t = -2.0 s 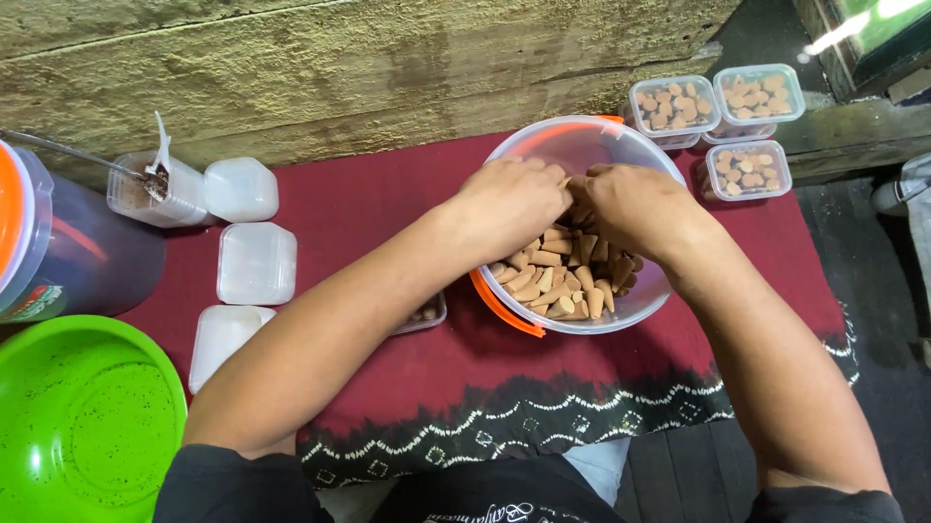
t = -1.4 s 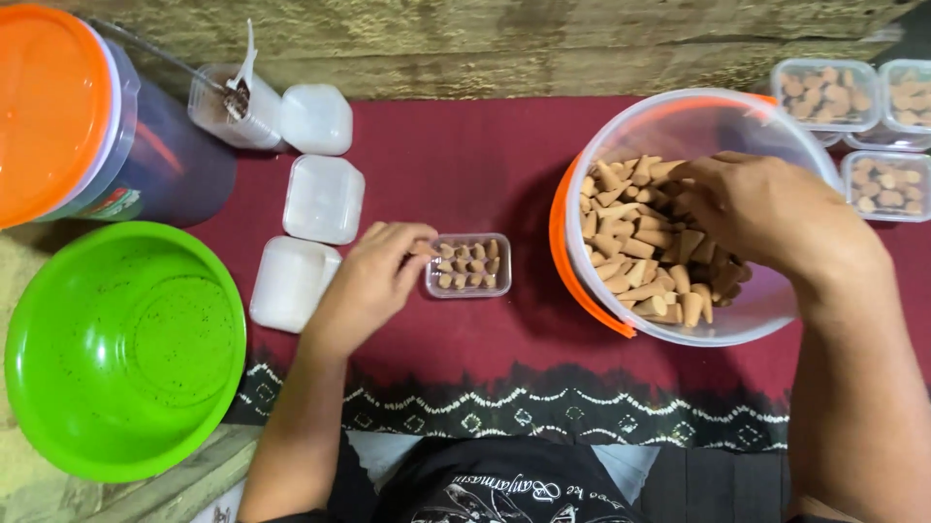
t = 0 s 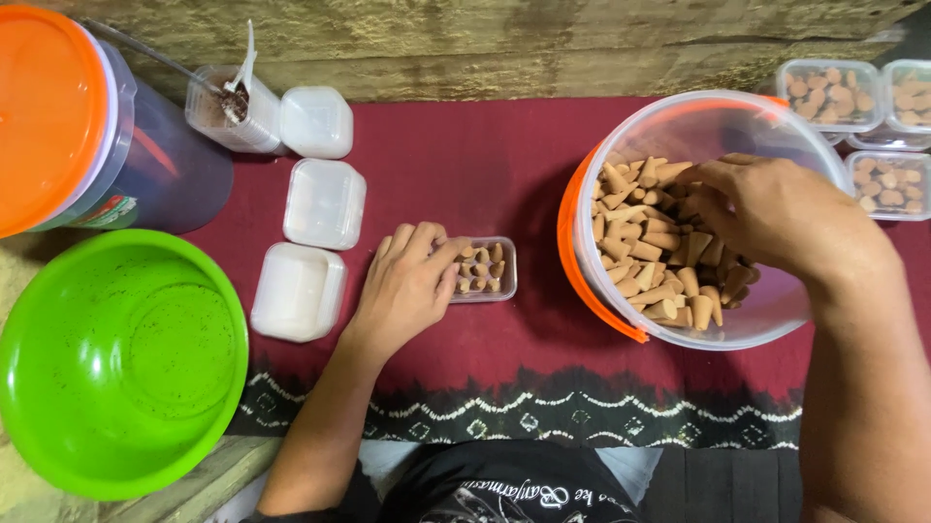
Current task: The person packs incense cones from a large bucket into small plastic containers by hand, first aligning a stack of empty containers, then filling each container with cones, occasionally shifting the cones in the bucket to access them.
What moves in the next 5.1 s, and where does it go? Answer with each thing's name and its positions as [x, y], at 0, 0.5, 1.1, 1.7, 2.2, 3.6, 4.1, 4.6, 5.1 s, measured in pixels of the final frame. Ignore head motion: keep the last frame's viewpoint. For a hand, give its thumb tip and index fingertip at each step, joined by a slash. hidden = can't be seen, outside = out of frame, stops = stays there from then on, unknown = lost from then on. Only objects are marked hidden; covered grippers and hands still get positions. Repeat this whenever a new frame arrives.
clear plastic bucket with orange handle: [710, 221] [711, 227] [712, 220] [723, 234] [729, 234] [721, 233] [706, 227] [694, 224] [690, 227]
brown incense cone: hidden hidden hidden hidden [743, 143] [713, 142] [564, 212] [457, 262] [461, 259]
left hand: [448, 267]/[464, 240] [654, 250]/[662, 240] [646, 197]/[647, 203] [717, 159]/[727, 143] [725, 155]/[713, 155] [727, 163]/[733, 133] [471, 210]/[497, 153] [456, 272]/[463, 257] [454, 270]/[460, 263]
right hand: [706, 206]/[694, 180] [749, 188]/[719, 167] [745, 163]/[739, 166] [775, 148]/[777, 117] [764, 150]/[768, 138] [741, 167]/[747, 147] [741, 156]/[743, 154] [735, 155]/[731, 150] [722, 155]/[726, 152]

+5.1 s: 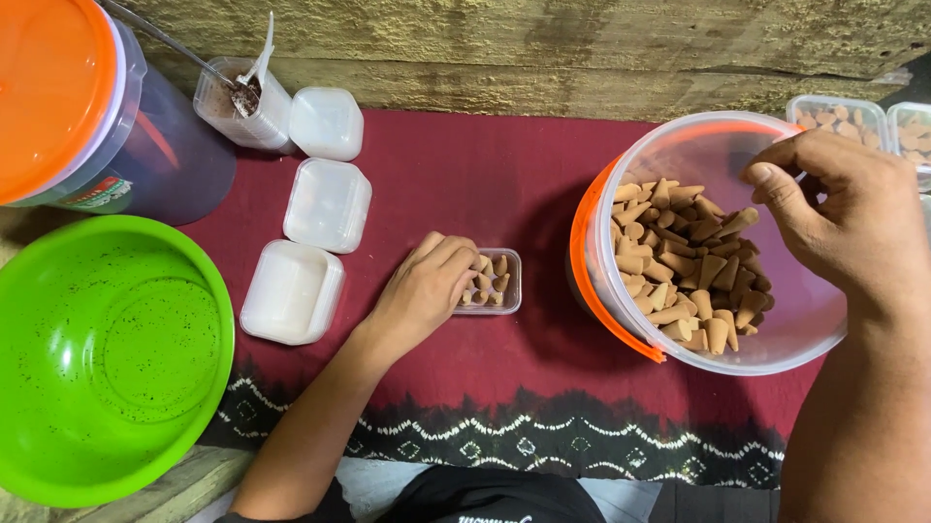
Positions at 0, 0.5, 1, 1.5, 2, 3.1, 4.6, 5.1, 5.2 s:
clear plastic bucket with orange handle: [719, 244] [719, 245] [717, 246] [717, 245] [717, 248] [722, 246] [729, 250] [737, 243] [736, 244]
left hand: [470, 274]/[477, 266] [466, 288]/[492, 265] [455, 286]/[472, 270] [448, 285]/[468, 257] [444, 275]/[455, 257] [454, 270]/[448, 264] [565, 169]/[629, 154] [500, 277]/[505, 263] [499, 279]/[505, 269]
right hand: [755, 173]/[760, 170] [752, 176]/[757, 172] [752, 176]/[759, 174] [755, 175]/[757, 172] [752, 176]/[755, 174] [754, 180]/[760, 177] [811, 177]/[826, 133] [815, 168]/[820, 136] [811, 166]/[816, 137]

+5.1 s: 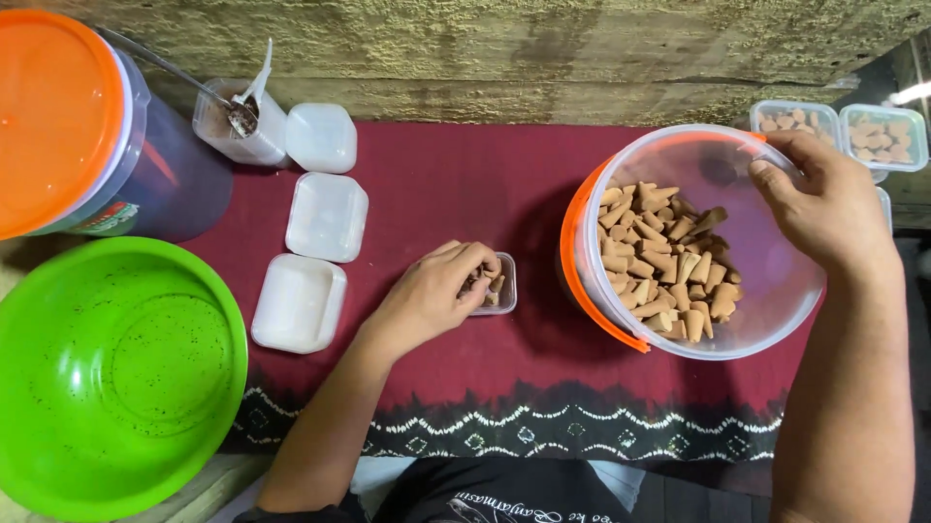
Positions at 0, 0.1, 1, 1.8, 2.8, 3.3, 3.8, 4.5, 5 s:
clear plastic bucket with orange handle: [698, 241] [697, 242] [696, 246] [675, 248] [696, 242] [708, 245] [707, 245] [706, 244] [681, 268]
brown incense cone: hidden hidden hidden hidden [722, 219] [725, 224] [726, 228] [723, 237] [703, 241]
left hand: [484, 282]/[487, 270] [483, 284]/[488, 274] [472, 243]/[476, 234] [649, 235]/[641, 229] [696, 225]/[689, 219] [694, 220]/[702, 211] [696, 225]/[694, 215] [695, 233]/[687, 229] [670, 220]/[669, 220]
right hand: [761, 173]/[764, 143] [758, 170]/[761, 144] [759, 172]/[762, 148] [761, 183]/[752, 155] [722, 242]/[723, 207] [729, 247]/[729, 220] [731, 249]/[728, 224] [734, 253]/[725, 230] [760, 242]/[746, 219]

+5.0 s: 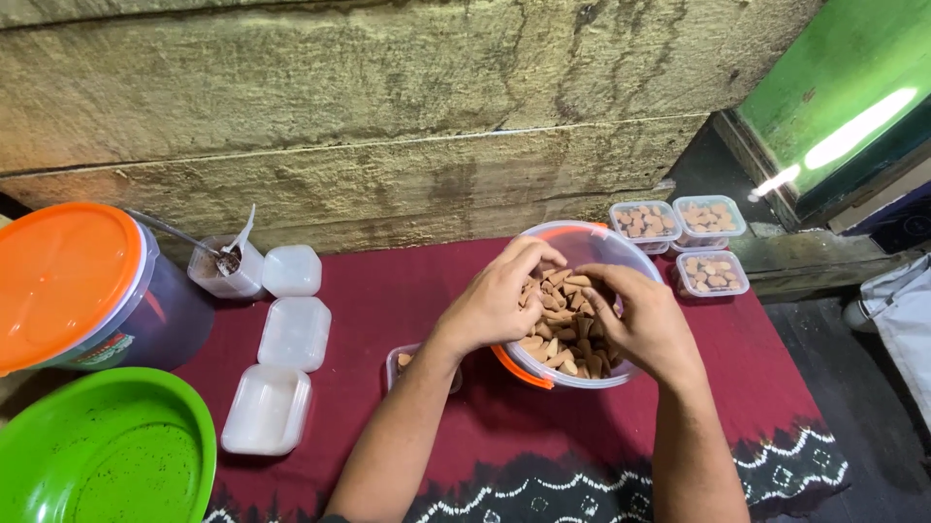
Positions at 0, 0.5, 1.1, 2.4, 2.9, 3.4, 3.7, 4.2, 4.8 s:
clear plastic bucket with orange handle: [579, 305] [584, 286] [573, 289] stops
brown incense cone: [577, 279] [593, 268] [399, 367] [387, 370] hidden hidden hidden hidden hidden
brown incense cone: hidden hidden hidden hidden hidden hidden hidden [427, 390] [425, 366]
left hand: [544, 265]/[544, 265] [391, 308]/[398, 302] [387, 414]/[370, 326] [391, 394]/[387, 326] [405, 396]/[387, 320] [404, 393]/[397, 334] [397, 392]/[391, 326] [407, 411]/[396, 333] [388, 400]/[377, 324]
right hand: [614, 273]/[601, 258] [604, 278]/[594, 246] [399, 381]/[388, 365] [386, 374]/[383, 372] [596, 286]/[584, 279] [608, 280]/[595, 273] [589, 284]/[578, 268] [434, 399]/[424, 386] [432, 371]/[432, 354]

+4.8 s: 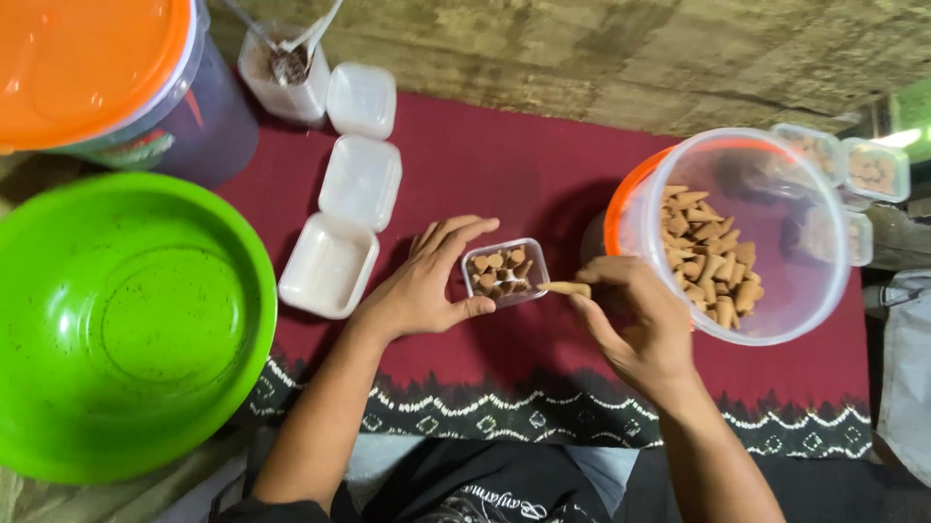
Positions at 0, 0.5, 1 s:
brown incense cone: [564, 288] [807, 220] [808, 221]
left hand: [497, 313]/[495, 224] [715, 228]/[713, 222] [776, 212]/[774, 202]
right hand: [571, 296]/[578, 277] [812, 225]/[832, 210] [810, 230]/[824, 211]

